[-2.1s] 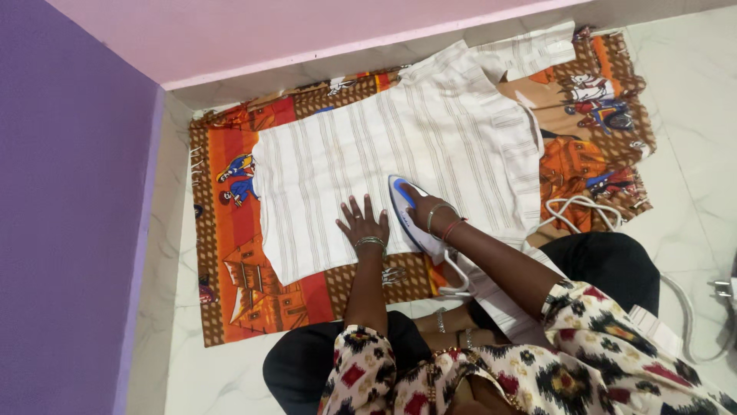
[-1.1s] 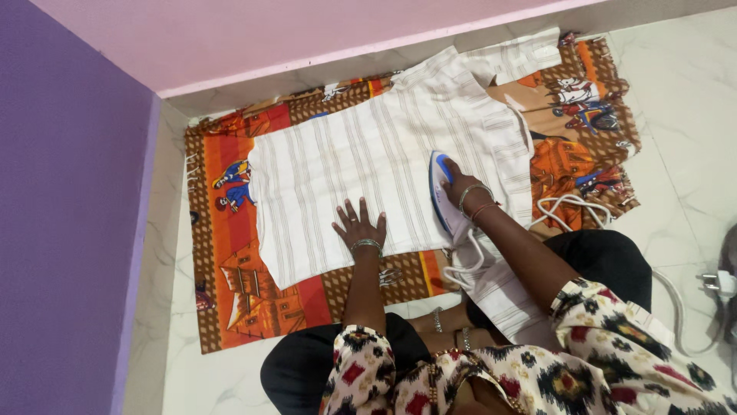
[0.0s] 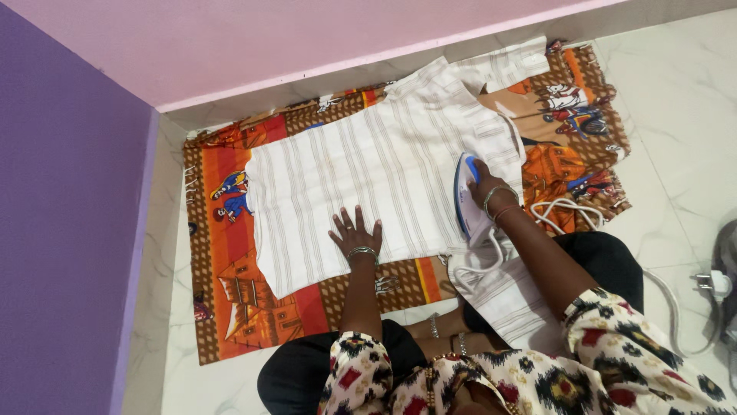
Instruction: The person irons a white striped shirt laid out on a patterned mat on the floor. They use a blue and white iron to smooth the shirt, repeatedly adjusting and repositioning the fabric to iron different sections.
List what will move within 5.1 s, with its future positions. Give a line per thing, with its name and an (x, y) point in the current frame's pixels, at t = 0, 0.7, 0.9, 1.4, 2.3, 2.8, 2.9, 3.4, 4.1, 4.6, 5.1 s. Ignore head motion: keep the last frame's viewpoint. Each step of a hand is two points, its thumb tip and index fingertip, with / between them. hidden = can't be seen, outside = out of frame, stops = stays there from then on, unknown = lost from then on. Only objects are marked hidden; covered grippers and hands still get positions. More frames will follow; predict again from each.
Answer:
blue and white iron: (473, 198) (447, 214) (423, 219) (403, 225) (389, 224) (380, 232) (376, 233) (363, 234) (343, 238) (329, 244) (316, 252)
left hand: (379, 220)/(356, 205) (379, 220)/(356, 206) (378, 222)/(355, 207) (372, 223)/(347, 211) (363, 258)/(332, 221) (300, 287)/(288, 265) (296, 295)/(276, 268) (281, 298)/(262, 286) stops
right hand: (469, 181)/(479, 158) (439, 199)/(454, 174) (415, 211)/(425, 183) (392, 216)/(398, 189) (377, 211)/(384, 185) (368, 223)/(375, 196) (362, 221)/(370, 193) (351, 224)/(356, 197) (331, 230)/(334, 202) (315, 235)/(317, 206) (302, 244)/(304, 216)

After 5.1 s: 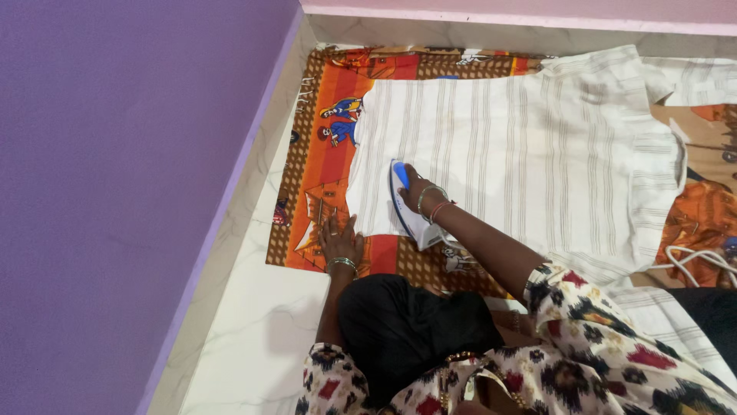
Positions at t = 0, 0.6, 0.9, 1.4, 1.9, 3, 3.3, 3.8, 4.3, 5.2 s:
blue and white iron: (410, 203) (392, 202) (391, 206) (378, 203) (373, 205) (370, 242) (377, 237) (427, 209) (512, 210) (601, 213)
left hand: (359, 235)/(352, 215) (358, 235)/(350, 215) (359, 235)/(350, 215) (358, 235)/(349, 215) (357, 236)/(344, 216) (310, 235)/(302, 226) (302, 232)/(303, 223) (383, 236)/(363, 211) stops
right hand: (401, 191)/(411, 165) (379, 189)/(386, 162) (379, 195)/(384, 167) (365, 192)/(368, 164) (363, 198)/(364, 173) (357, 248)/(340, 224) (370, 231)/(358, 205) (416, 202)/(412, 177) (509, 195)/(512, 170) (613, 194)/(630, 172)

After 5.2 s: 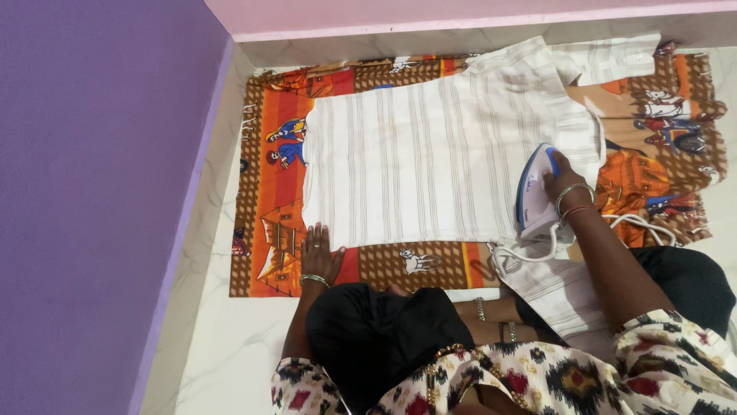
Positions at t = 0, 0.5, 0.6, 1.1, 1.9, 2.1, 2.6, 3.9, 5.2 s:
blue and white iron: (539, 193) (539, 190) (538, 191) (537, 191) (544, 212) (551, 217) (576, 255) (556, 199) outside
right hand: (545, 173)/(556, 151) (544, 173)/(554, 150) (544, 172)/(555, 150) (545, 175)/(556, 152) (539, 193)/(556, 167) (539, 214)/(559, 181) (510, 281)/(505, 255) (538, 178)/(557, 155) outside

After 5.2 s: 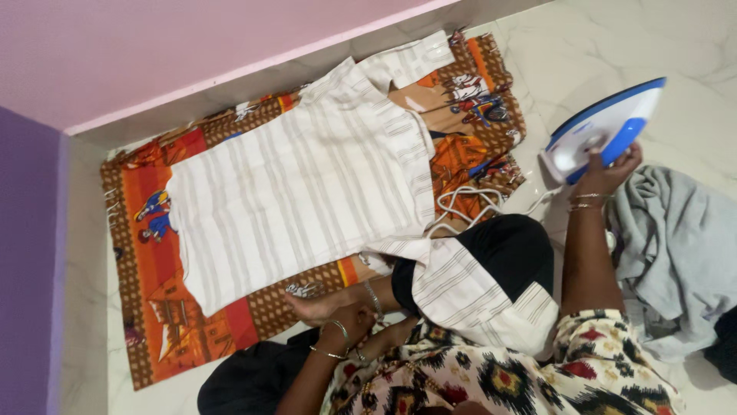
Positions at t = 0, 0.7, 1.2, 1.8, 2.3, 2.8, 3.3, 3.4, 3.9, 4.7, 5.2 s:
blue and white iron: (601, 130) (528, 172) (545, 161) stops
white striped shirt: (309, 187) (309, 187) (286, 186) (276, 187) (286, 190) (294, 180) (303, 184) (304, 180) (313, 175) (299, 185) (302, 185)
left hand: (374, 315)/(371, 319) (348, 308)/(342, 314) (348, 313)/(338, 321) (350, 306)/(351, 290) (305, 280)/(298, 269) (252, 260)/(234, 246) (275, 355)/(274, 343) (277, 360)/(278, 349) (225, 189)/(211, 181) (220, 372)/(217, 358) (175, 313)/(169, 293)
right hand: (592, 150)/(631, 138) (516, 198)/(537, 191) (506, 300)/(521, 281) (457, 286)/(457, 271) (352, 248)/(346, 228) (350, 304)/(344, 298) (405, 268)/(399, 264) (416, 260)/(410, 260) (439, 229)/(437, 226) (413, 233)/(402, 199) (410, 220)/(405, 217)

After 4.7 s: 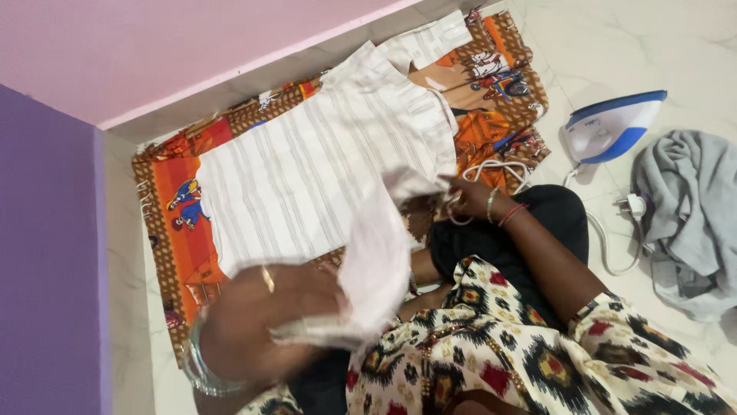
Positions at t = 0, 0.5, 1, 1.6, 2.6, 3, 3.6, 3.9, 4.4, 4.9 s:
white striped shirt: (332, 167) (331, 168) (330, 161) (337, 168) (332, 167) (325, 145) (322, 143) (333, 140) (338, 144) (325, 148)
left hand: (336, 317)/(333, 304) (265, 274)/(257, 255) (353, 359)/(424, 351) (321, 234)/(318, 224) (211, 263)/(208, 260) (171, 220)/(167, 212) (182, 219)/(172, 222) (185, 228)/(170, 229) (171, 241)/(153, 236) (214, 184)/(213, 166)
right hand: (454, 209)/(442, 175) (446, 198)/(440, 196) (436, 194)/(427, 194) (449, 176)/(460, 169) (439, 163)/(433, 159) (424, 124)/(418, 119) (383, 161)/(382, 142) (349, 247)/(338, 234) (374, 248)/(375, 241) (318, 178)/(313, 152)

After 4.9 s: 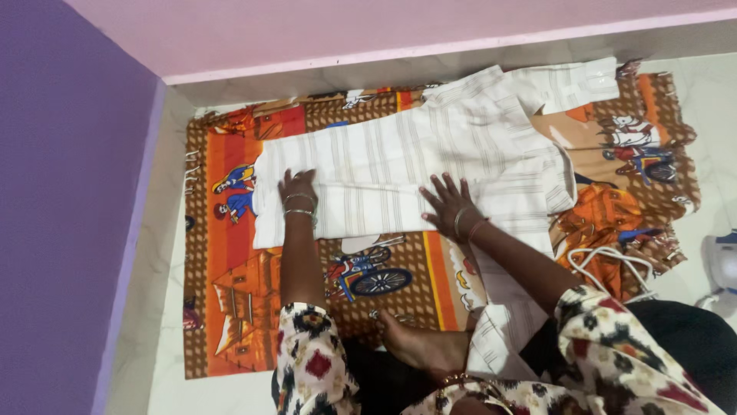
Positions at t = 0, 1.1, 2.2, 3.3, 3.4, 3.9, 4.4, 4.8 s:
white striped shirt: (415, 171) (426, 175) (419, 190) (412, 172) (412, 170) (416, 170) (416, 171) (428, 166)
left hand: (309, 189)/(312, 171) (281, 255)/(281, 248) (270, 242)/(270, 240) (270, 219)/(266, 217) (269, 220)/(263, 217) (259, 220)/(251, 212) (253, 225)/(242, 220) (275, 232)/(265, 226)
right hand: (423, 213)/(423, 184) (518, 284)/(513, 272) (668, 172)/(671, 164) (580, 257)/(570, 248) (568, 267)/(557, 260) (523, 190)/(535, 190) (479, 216)/(475, 201) (412, 256)/(404, 230)

